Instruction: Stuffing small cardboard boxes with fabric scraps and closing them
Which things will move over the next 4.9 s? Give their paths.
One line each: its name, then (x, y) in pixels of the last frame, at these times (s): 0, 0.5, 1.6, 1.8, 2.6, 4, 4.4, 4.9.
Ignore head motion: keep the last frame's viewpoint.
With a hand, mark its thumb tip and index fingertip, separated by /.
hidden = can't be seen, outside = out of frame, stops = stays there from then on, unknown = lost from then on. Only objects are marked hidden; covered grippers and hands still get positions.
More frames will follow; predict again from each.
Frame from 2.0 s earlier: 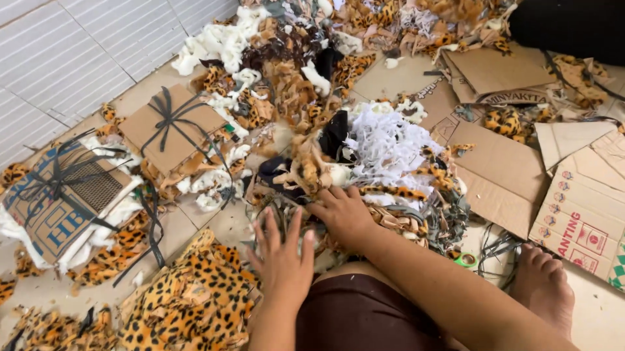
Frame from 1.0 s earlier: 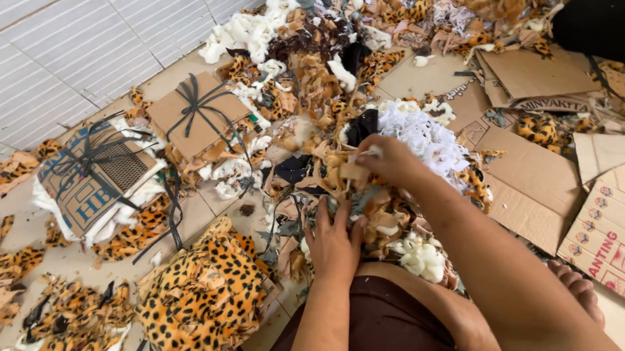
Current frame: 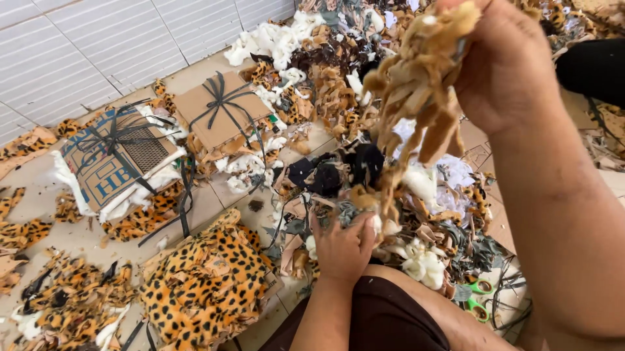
bunch of tan fabric strips: (420, 83) (402, 154) (444, 167) (444, 152) (342, 203) (317, 174) (249, 199) (154, 274)
left hand: (369, 225)/(372, 214) (379, 171)/(380, 166) (337, 191)/(329, 189) (373, 198)/(349, 166) (356, 223)/(355, 221) (361, 221)/(299, 178) (201, 228)/(207, 224) (118, 303)/(124, 298)
right hand: (455, 25)/(457, 31) (421, 116)/(395, 106) (483, 133)/(472, 135) (481, 106)/(470, 108) (363, 224)/(355, 214) (377, 115)/(367, 103) (326, 143)/(322, 126) (194, 223)/(178, 220)

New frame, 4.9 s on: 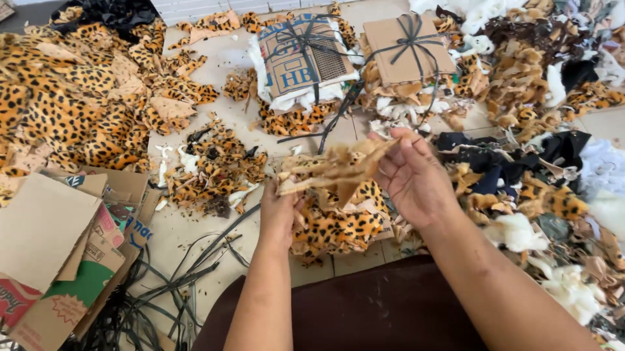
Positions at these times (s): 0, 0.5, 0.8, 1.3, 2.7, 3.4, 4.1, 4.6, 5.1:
bunch of tan fabric strips: (339, 170) (333, 181) (333, 181) (320, 179) (333, 181) (326, 183) stops
leopard-print fabric scrap: (553, 200) (553, 200) (553, 200) (553, 200) (553, 200) (553, 200) (553, 200) (553, 200) (536, 194)
left hand: (293, 179)/(289, 178) (285, 198)/(284, 169) (292, 178)/(290, 163) (260, 188)/(265, 169) (286, 178)/(284, 182) (318, 195)/(308, 170) (403, 226)/(410, 204) (485, 196)/(484, 200) (560, 196)/(562, 183)
right hand: (407, 141)/(395, 132) (376, 174)/(369, 168) (357, 176)/(355, 168) (366, 188)/(342, 164) (344, 160)/(345, 158) (321, 176)/(320, 160) (464, 226)/(454, 207) (500, 236)/(499, 222) (543, 204)/(548, 197)

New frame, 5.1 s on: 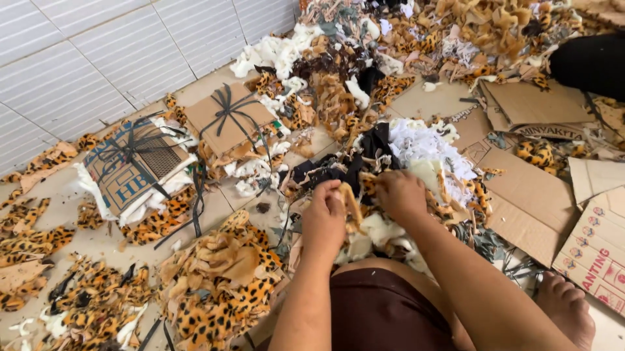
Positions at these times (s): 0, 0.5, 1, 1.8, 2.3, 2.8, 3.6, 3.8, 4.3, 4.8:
leopard-print fabric scrap: (371, 183) (367, 195) (378, 167) (220, 303) (217, 312) stops
small tan fabric scrap: hidden hidden hidden hidden hidden hidden (329, 203) (334, 175) (202, 245) (197, 277)
left hand: (341, 199)/(343, 186) (346, 217)/(352, 200) (319, 216)/(333, 201) (198, 322)/(188, 324) (160, 338)/(159, 334) (212, 307)/(202, 286) (247, 300)/(242, 276) (262, 288)/(260, 265) (192, 320)/(194, 288) (221, 296)/(221, 270)
right hand: (376, 190)/(378, 182) (371, 198)/(372, 185) (396, 151)/(383, 151) (255, 272)/(255, 263) (197, 272)/(198, 258) (222, 292)/(200, 277) (357, 195)/(353, 197) (357, 168)/(352, 168) (229, 244)/(229, 236) (238, 276)/(232, 265)

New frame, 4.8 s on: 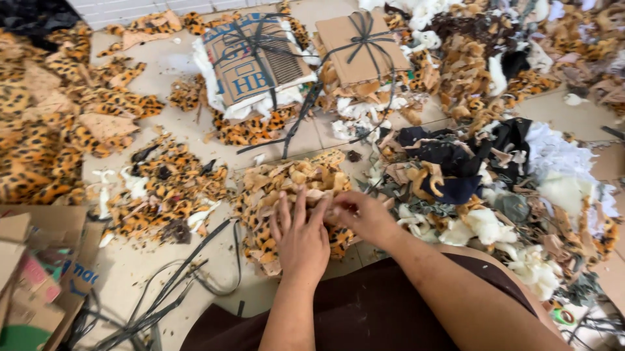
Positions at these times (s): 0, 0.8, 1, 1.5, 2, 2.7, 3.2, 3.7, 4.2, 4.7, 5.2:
long tan fabric strip: (428, 179) (457, 169) (459, 141) (519, 142) (560, 150) outside outside (302, 197) (281, 213) (283, 217) (291, 200)
navy blue fabric scrap: (455, 188) (470, 173) (477, 165) (487, 190) (512, 175) (477, 226) stops
left hand: (321, 225)/(328, 201) (299, 212)/(303, 191) (267, 211)/(271, 191) (468, 199)/(465, 171) (539, 175)/(520, 172) (463, 210)/(455, 205) (608, 192)/(573, 154) (268, 220)/(257, 204) (247, 241)/(250, 229) (259, 244)/(265, 229) (292, 220)/(279, 198)
right hand: (337, 213)/(331, 200) (456, 140)/(456, 143) (467, 121)/(465, 122) (542, 135)/(536, 128) (602, 131)/(596, 135) outside outside (338, 179)/(334, 176) (308, 218)/(310, 210) (302, 208)/(301, 195) (300, 215)/(295, 190)

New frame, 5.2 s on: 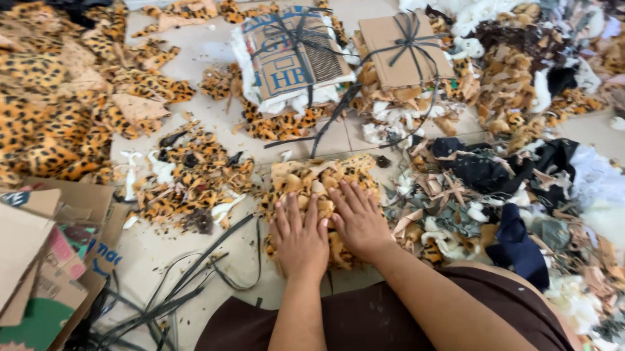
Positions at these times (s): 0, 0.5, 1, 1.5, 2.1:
navy blue fabric scrap: (518, 248) (518, 248) (547, 239) (580, 230) (610, 236)
clump of brown, grey and white scraps: hidden hidden (514, 205) (562, 197) (592, 205)
left hand: (326, 221)/(314, 197) (341, 224)/(323, 190) (448, 247)/(450, 235) (508, 224)/(475, 202) (540, 210)/(534, 203)
right hand: (332, 216)/(330, 189) (368, 210)/(366, 170) (551, 209)/(540, 183) (618, 204)/(616, 188) outside

